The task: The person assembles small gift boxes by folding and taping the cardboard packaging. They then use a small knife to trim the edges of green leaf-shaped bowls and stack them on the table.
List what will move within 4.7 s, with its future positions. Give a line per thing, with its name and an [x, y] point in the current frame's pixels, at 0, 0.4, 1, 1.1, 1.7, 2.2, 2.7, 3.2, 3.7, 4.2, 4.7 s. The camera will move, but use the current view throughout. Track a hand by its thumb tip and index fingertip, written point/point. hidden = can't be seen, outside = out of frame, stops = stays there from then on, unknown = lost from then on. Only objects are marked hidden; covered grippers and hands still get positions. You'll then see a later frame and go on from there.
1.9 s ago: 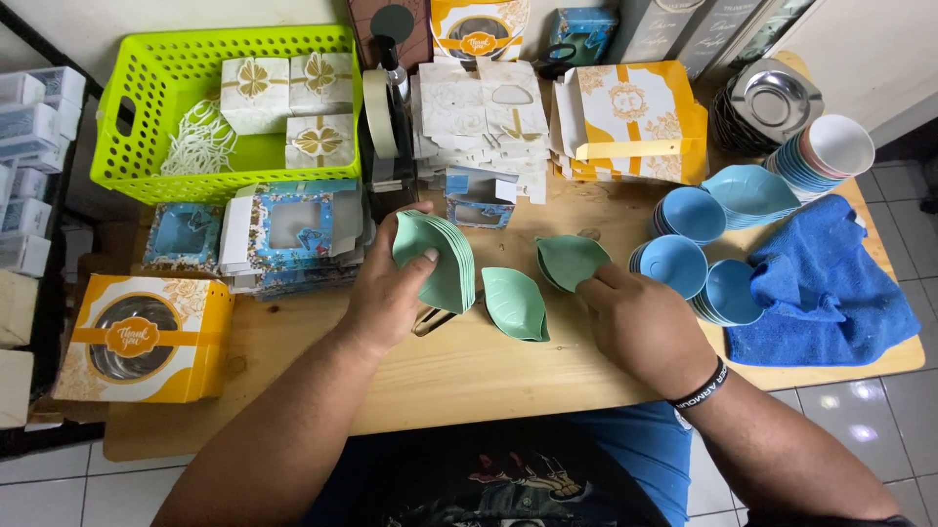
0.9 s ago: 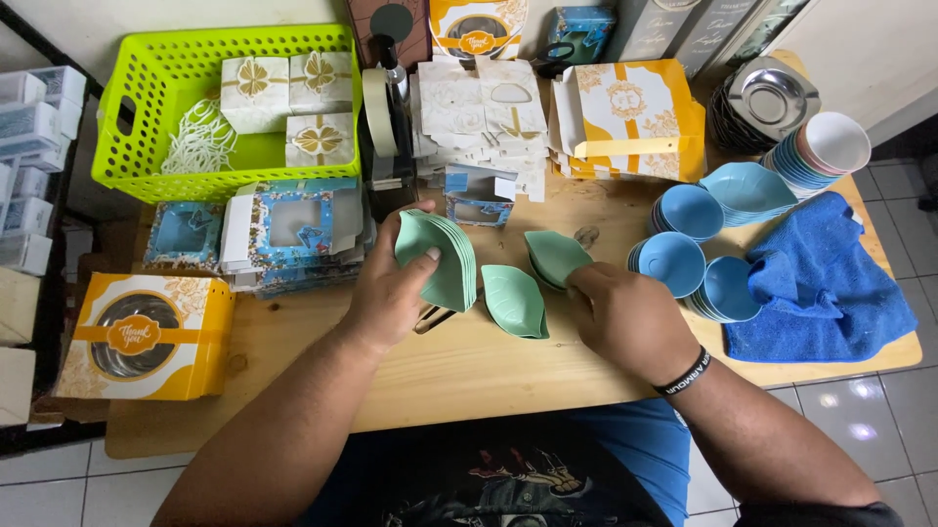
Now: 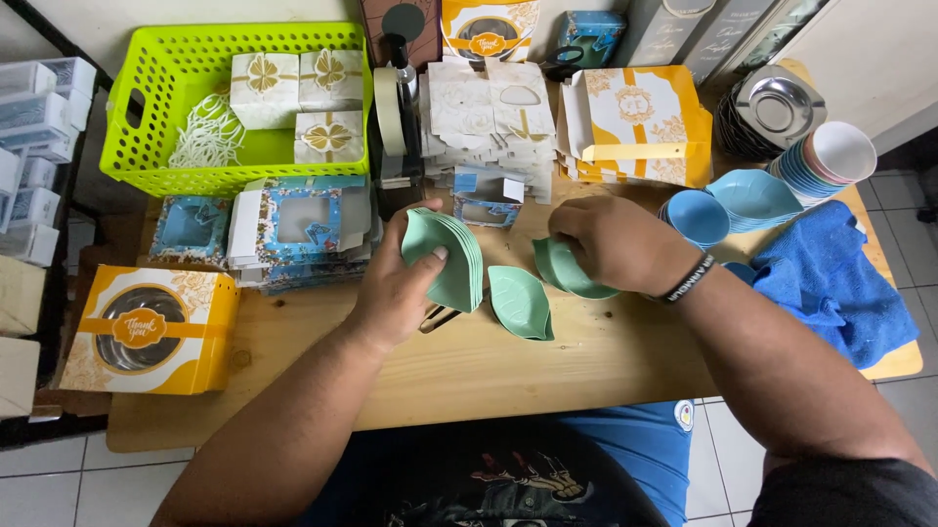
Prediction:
stack of green leaf-shaped bowls: [444, 259] [446, 262] [445, 259] [445, 257] [444, 260] [447, 258] [448, 259] [449, 262] [448, 264] [444, 258] [492, 290]
short stack of green leaf-shaped bowls: [566, 266] [555, 260] [570, 270] [570, 270] [570, 270] [570, 270] [569, 264] [553, 260] [540, 272] [511, 322] hidden
green leaf-shaped bowl: [520, 300] [520, 300] [515, 301] [511, 301] [555, 250] [580, 270] [567, 261] hidden hidden hidden hidden
left hand: [438, 256]/[438, 208] [439, 254]/[439, 205] [442, 254]/[442, 205] [440, 254]/[440, 205] [440, 252]/[439, 206] [441, 253]/[441, 207] [445, 254]/[445, 209] [451, 256]/[448, 210] [447, 259]/[446, 212] [444, 250]/[444, 204] [493, 304]/[487, 236]
right hand: [568, 241]/[557, 239] [551, 287]/[544, 231] [522, 349]/[529, 345] [525, 343]/[532, 341] [594, 277]/[580, 267] [600, 230]/[574, 232] [563, 291]/[584, 273] [545, 281]/[557, 241] [540, 295]/[533, 230] [506, 347]/[508, 266] [499, 337]/[502, 300]

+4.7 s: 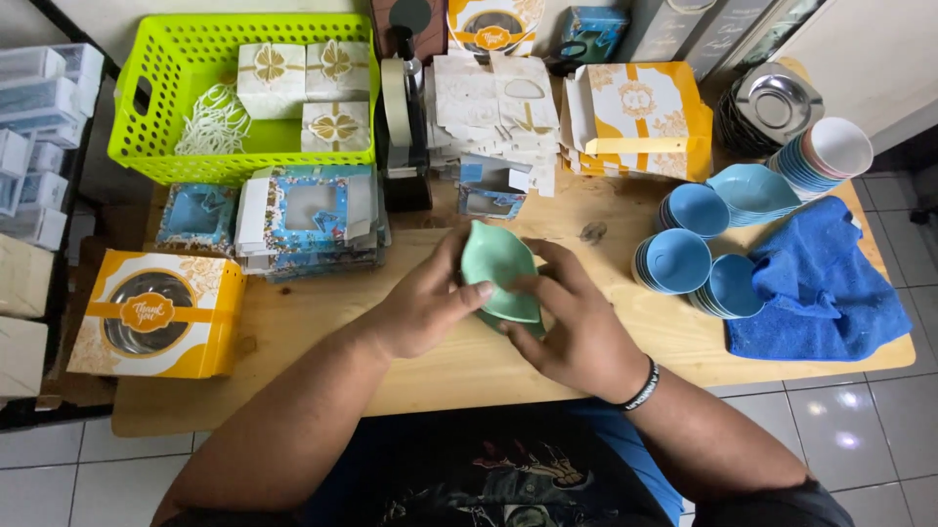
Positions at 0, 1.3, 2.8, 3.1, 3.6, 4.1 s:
stack of green leaf-shaped bowls: [500, 274] [547, 315] [620, 186] [623, 186] [634, 184] [634, 184]
green leaf-shaped bowl: hidden hidden hidden hidden [526, 237] [449, 230]
small black thread snips: [450, 303] [450, 303] [470, 282] [473, 282] [454, 301] [454, 301]
left hand: [500, 289]/[494, 223] [517, 353]/[519, 246] [490, 294]/[502, 255] [488, 289]/[498, 250] [507, 325]/[477, 206] [435, 260]/[457, 188]
right hand: [505, 322]/[509, 285] [546, 354]/[588, 330] [636, 213]/[632, 156] [642, 206]/[628, 148] [527, 256]/[542, 190] [463, 279]/[458, 266]

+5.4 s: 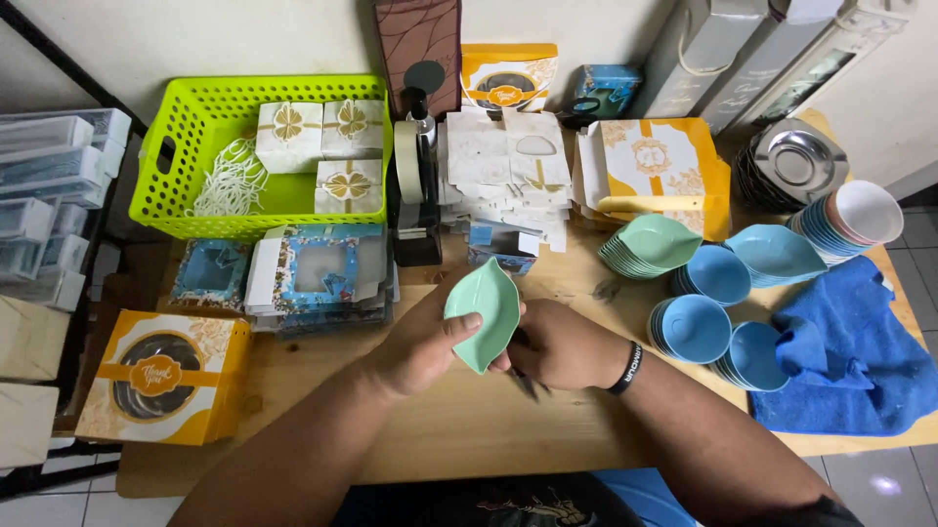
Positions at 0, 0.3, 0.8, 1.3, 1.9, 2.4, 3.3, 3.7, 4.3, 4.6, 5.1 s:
green leaf-shaped bowl: [482, 315] [479, 314] [480, 311] [480, 302] [476, 304] [497, 334] [489, 367] stops
small black thread snips: [522, 379] [501, 379] [529, 376] [601, 325] [549, 290] [546, 316] stops
left hand: [482, 320]/[508, 280] [483, 321]/[509, 277] [489, 314]/[512, 281] [448, 291]/[495, 263] [499, 339]/[487, 270] [489, 326]/[517, 293] [480, 324]/[530, 310] [480, 320]/[529, 313] [482, 316]/[536, 308] [478, 317]/[532, 313] [482, 317]/[528, 306]
right hand: [499, 354]/[493, 354] [489, 360]/[505, 357] [508, 337]/[515, 352] [674, 316]/[565, 337] [553, 280]/[537, 289] [531, 326]/[514, 289] [532, 320]/[505, 299] [534, 316]/[505, 297] [526, 317]/[495, 302] [525, 317]/[495, 305] [533, 313]/[504, 300]

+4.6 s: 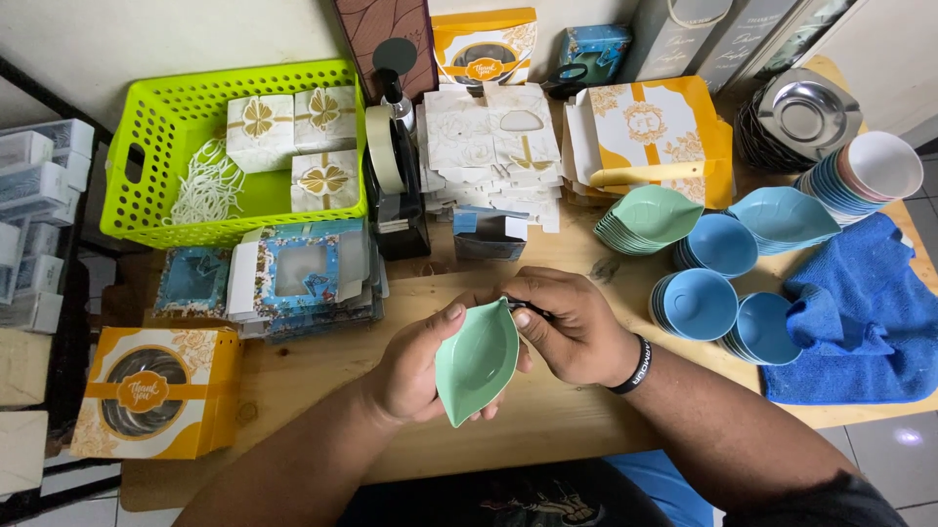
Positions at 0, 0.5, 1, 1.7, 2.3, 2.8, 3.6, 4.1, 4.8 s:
left hand: [463, 312]/[522, 302] [467, 311]/[517, 295] [471, 316]/[515, 299] [468, 317]/[509, 301] [473, 315]/[517, 300] [471, 313]/[519, 299] [475, 313]/[524, 325] [475, 306]/[522, 298] [484, 317]/[520, 321]

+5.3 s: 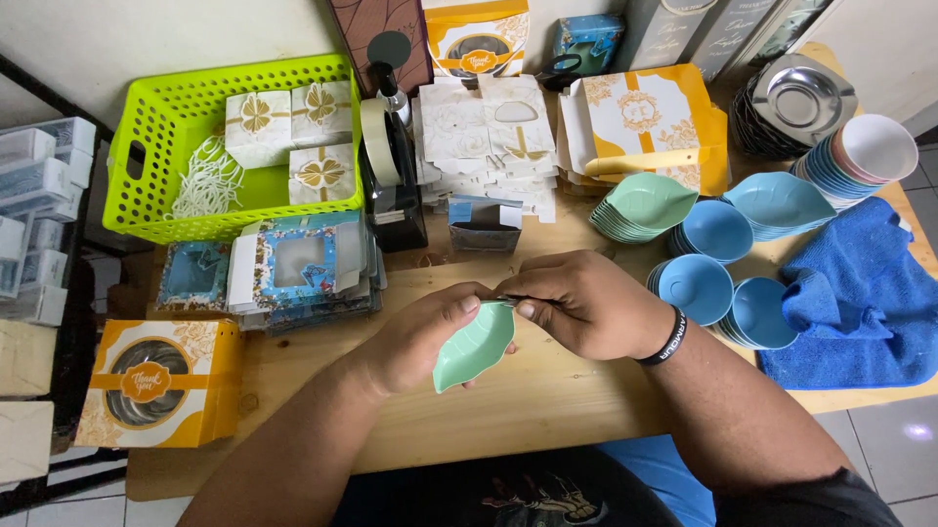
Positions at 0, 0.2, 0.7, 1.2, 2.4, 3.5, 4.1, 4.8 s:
green leaf-shaped bowl: [473, 346] [473, 346] [472, 333] [481, 315] [483, 309] [483, 335] [481, 346] [481, 344]
small black thread snips: [509, 299] [513, 300] [533, 277] [520, 290] [513, 284] [528, 281] [530, 291] [522, 293]
left hand: [479, 305]/[511, 315] [478, 302]/[512, 313] [472, 294]/[513, 286] [487, 324]/[507, 278] [496, 327]/[498, 274] [467, 301]/[520, 276] [467, 294]/[514, 291] [475, 299]/[513, 300]
right hand: [515, 297]/[487, 298] [514, 298]/[488, 296] [516, 269]/[486, 265] [505, 289]/[483, 266] [505, 277]/[479, 260] [517, 276]/[490, 272] [516, 291]/[479, 286] [515, 287]/[480, 286]

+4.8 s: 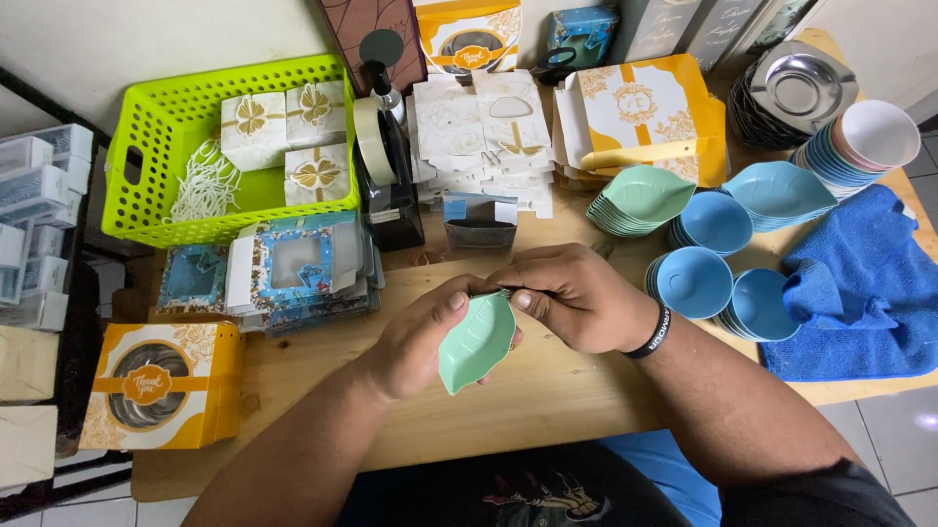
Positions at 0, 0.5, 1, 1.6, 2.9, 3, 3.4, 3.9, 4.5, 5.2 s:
green leaf-shaped bowl: [476, 341] [475, 342] [472, 341] [472, 343] [476, 303] [473, 296] [476, 297] [479, 300] [477, 298] [491, 312]
left hand: [469, 296]/[508, 296] [470, 294]/[511, 302] [469, 291]/[510, 303] [471, 293]/[512, 300] [470, 307]/[489, 258] [482, 318]/[489, 255] [496, 337]/[484, 260] [516, 340]/[486, 264] [512, 333]/[484, 264] [520, 348]/[509, 283]
right hand: [509, 284]/[474, 284] [508, 286]/[479, 289] [507, 286]/[478, 293] [506, 294]/[481, 292] [504, 285]/[488, 249] [503, 290]/[486, 250] [498, 295]/[477, 251] [499, 282]/[478, 251] [499, 284]/[478, 253] [568, 212]/[548, 173]

